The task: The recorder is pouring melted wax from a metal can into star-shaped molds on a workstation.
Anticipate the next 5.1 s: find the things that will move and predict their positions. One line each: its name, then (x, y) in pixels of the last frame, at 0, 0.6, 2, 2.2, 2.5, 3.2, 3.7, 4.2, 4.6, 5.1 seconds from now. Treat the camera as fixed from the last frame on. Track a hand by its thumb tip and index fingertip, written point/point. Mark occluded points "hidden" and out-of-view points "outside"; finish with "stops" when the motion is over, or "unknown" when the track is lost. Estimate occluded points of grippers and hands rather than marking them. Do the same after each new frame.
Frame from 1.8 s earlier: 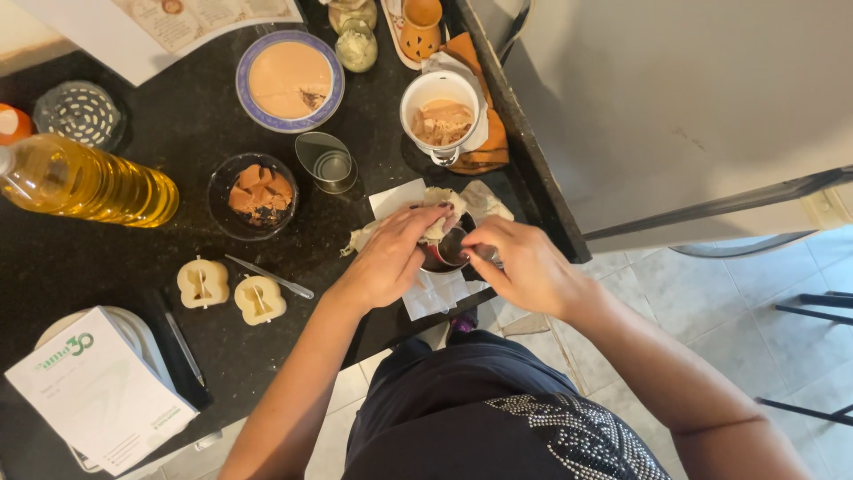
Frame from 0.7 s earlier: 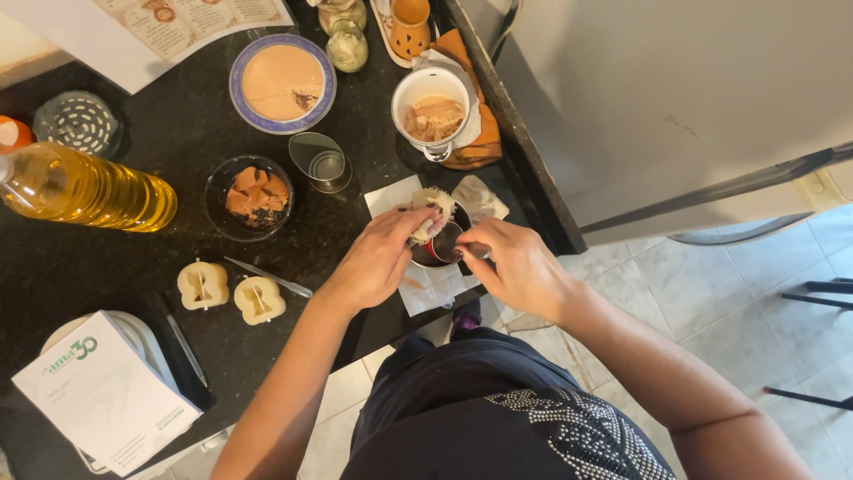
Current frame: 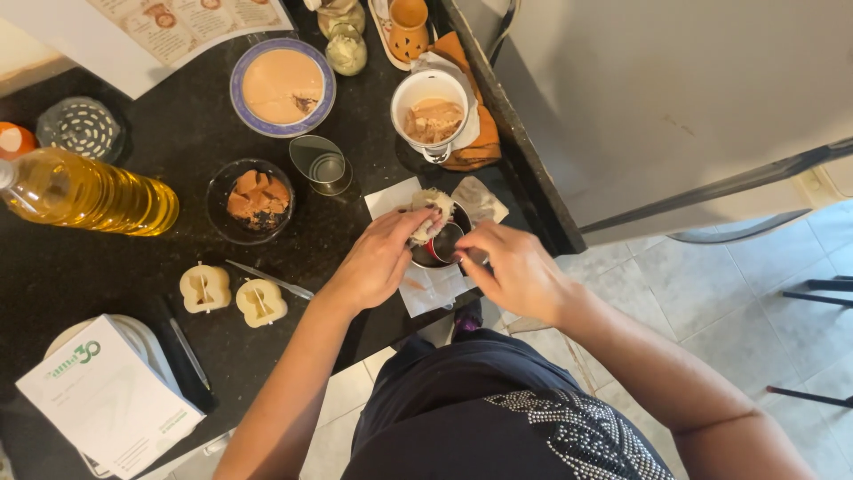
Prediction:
frayed beige cloth: (432, 211) (431, 210) (432, 208) (432, 207) (430, 206) (356, 217) (340, 235) stops
small red metal can: (444, 243) (444, 242) (447, 241) (446, 241) (446, 239) (435, 220) (435, 232) stops
wax-stained plastic pipette: (418, 287) (418, 287) (418, 287) (418, 287) (418, 287) (418, 287) (418, 287) (418, 287) (412, 299) (477, 254)
left hand: (402, 253)/(428, 210) (402, 252)/(427, 211) (403, 245)/(427, 204) (403, 244)/(426, 204) (400, 240)/(423, 200) (335, 240)/(335, 203) (325, 292)/(325, 265) (317, 319)/(320, 298) (343, 336)/(346, 315) (347, 335)/(348, 319)
right hand: (463, 264)/(461, 250) (464, 263)/(462, 249) (464, 257)/(463, 245) (462, 253)/(462, 242) (466, 248)/(465, 237) (465, 159)/(464, 164) (469, 150)/(469, 157) (491, 275)/(490, 268) (448, 315)/(451, 310) (524, 254)/(515, 246)

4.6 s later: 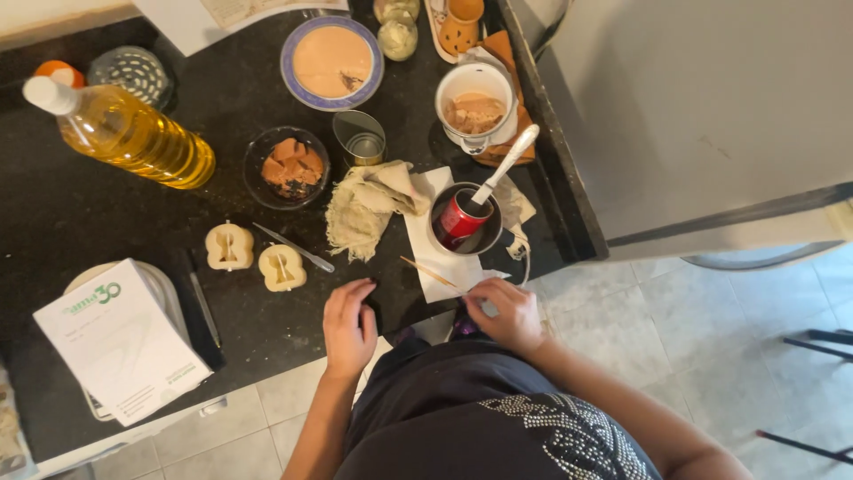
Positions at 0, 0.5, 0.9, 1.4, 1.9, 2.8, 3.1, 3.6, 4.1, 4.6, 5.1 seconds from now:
wax-stained plastic pipette: (439, 279) (514, 240) (480, 243) (489, 233) (504, 228) (503, 222) (498, 227) (499, 223) (493, 230) (500, 226) (492, 225)
right hand: (469, 300)/(473, 296) (561, 248)/(554, 239) (501, 246)/(501, 238) (527, 229)/(525, 223) (558, 221)/(547, 207) (551, 186)/(539, 187) (540, 190)/(534, 189) (533, 187)/(532, 190) (529, 211)/(525, 204) (539, 210)/(528, 201) (513, 226)/(507, 214)

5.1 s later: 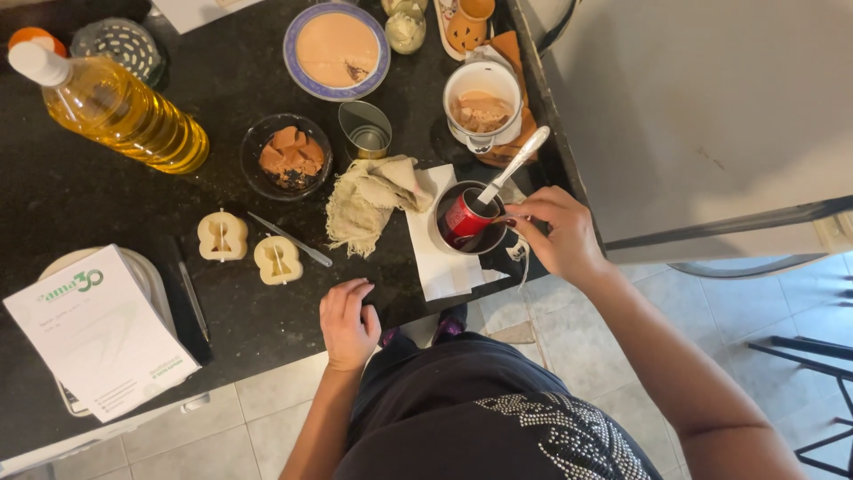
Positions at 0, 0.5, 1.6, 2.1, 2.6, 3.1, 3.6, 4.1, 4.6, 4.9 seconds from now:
wax-stained plastic pipette: (501, 219) (508, 219) (496, 225) (520, 204) (502, 230) (502, 211) (505, 217) (503, 230) (501, 222) (506, 231)
left hand: (364, 306)/(369, 286) (364, 305)/(369, 285) (364, 304)/(369, 284) (362, 303)/(367, 283) (366, 296)/(371, 278) (366, 299)/(370, 279) (366, 299)/(371, 280) (395, 276)/(404, 257) (482, 231)/(496, 214) (433, 248)/(444, 226)
right hand: (516, 220)/(511, 208) (548, 206)/(541, 191) (533, 212)/(525, 206) (571, 172)/(561, 176) (523, 218)/(524, 210) (526, 213)/(522, 186) (533, 206)/(531, 198) (529, 213)/(523, 203) (524, 215)/(518, 200) (524, 216)/(519, 207)

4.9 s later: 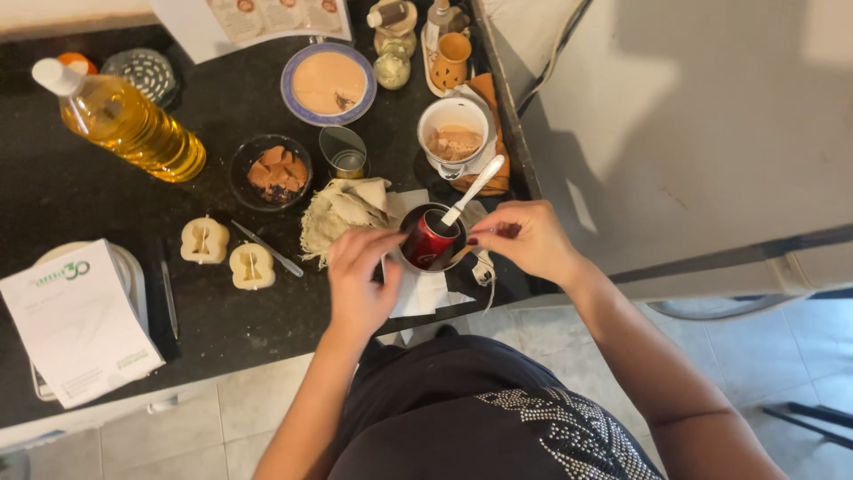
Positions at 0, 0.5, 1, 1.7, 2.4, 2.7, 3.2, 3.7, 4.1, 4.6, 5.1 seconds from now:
wax-stained plastic pipette: (462, 252) hidden hidden (482, 243) (475, 247) (468, 242) (468, 244) (469, 246) (469, 245) (474, 245) (473, 239)
left hand: (389, 261)/(400, 241) (342, 312)/(348, 292) (331, 308)/(339, 292) (325, 308)/(334, 292) (325, 312)/(334, 294) stops
right hand: (479, 239)/(476, 231) (461, 265)/(455, 258) (463, 260)/(458, 253) (517, 228)/(512, 218) (501, 230)/(500, 226) (490, 233)/(490, 228) (461, 263)/(457, 255) (491, 240)/(490, 235) (499, 230)/(499, 226) stops

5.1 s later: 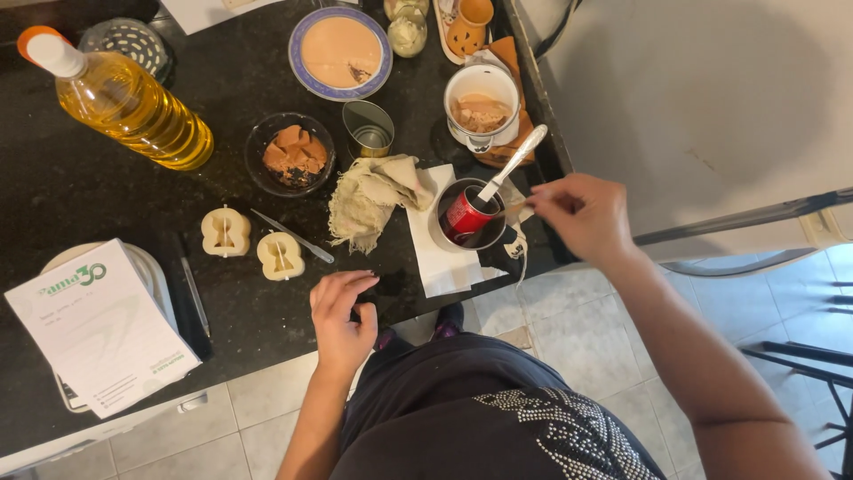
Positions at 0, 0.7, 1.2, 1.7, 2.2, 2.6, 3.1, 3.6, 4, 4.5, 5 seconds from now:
frayed beige cloth: (372, 200) (372, 200) (372, 200) (372, 200) (394, 182) (379, 177) (368, 234) (400, 251) stops
wax-stained plastic pipette: (509, 211) (504, 218) (500, 223) (503, 219) (506, 225) (510, 216) (509, 199) (374, 204) (379, 211) stops
left hand: (362, 302)/(373, 281) (362, 303)/(373, 282) (361, 302)/(372, 281) (360, 266)/(362, 240) (377, 199)/(372, 172) (358, 187)/(354, 188) (329, 223)/(350, 207) (373, 240)/(373, 215) (366, 236)/(368, 217) (386, 236)/(382, 224) (386, 238)/(378, 226)
right hand: (539, 198)/(541, 195) (502, 238)/(499, 228) (520, 215)/(523, 208) (531, 205)/(533, 200) (530, 211)/(534, 208) (537, 202)/(542, 200) (539, 171)/(539, 176) (366, 178)/(381, 176) (367, 187)/(385, 181) (368, 189)/(380, 192) (377, 184)/(386, 188)

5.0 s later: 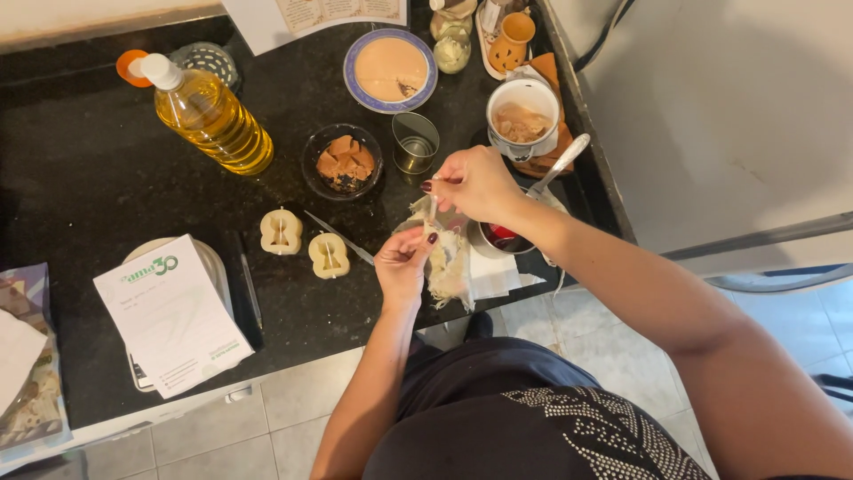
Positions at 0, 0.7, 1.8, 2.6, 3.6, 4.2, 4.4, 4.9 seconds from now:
frayed beige cloth: (448, 256) (446, 254) (429, 235) (426, 238) (421, 249) (424, 227) (428, 238) (428, 238)
wax-stained plastic pipette: (432, 211) (438, 204) (526, 132) (506, 174) (481, 194) (607, 246) (561, 265) (511, 268)
left hand: (433, 240)/(426, 229) (432, 241)/(425, 231) (400, 241)/(405, 220) (391, 252)/(399, 220) (436, 252)/(422, 236) (471, 249)/(461, 222) (568, 282)/(560, 241) (530, 286)/(522, 263)
right hand: (430, 186)/(438, 192) (443, 172)/(449, 177) (576, 69)/(572, 67) (538, 147)/(538, 147) (511, 169)/(517, 155) (612, 249)/(622, 233) (564, 280)/(566, 250) (584, 209)/(574, 201)

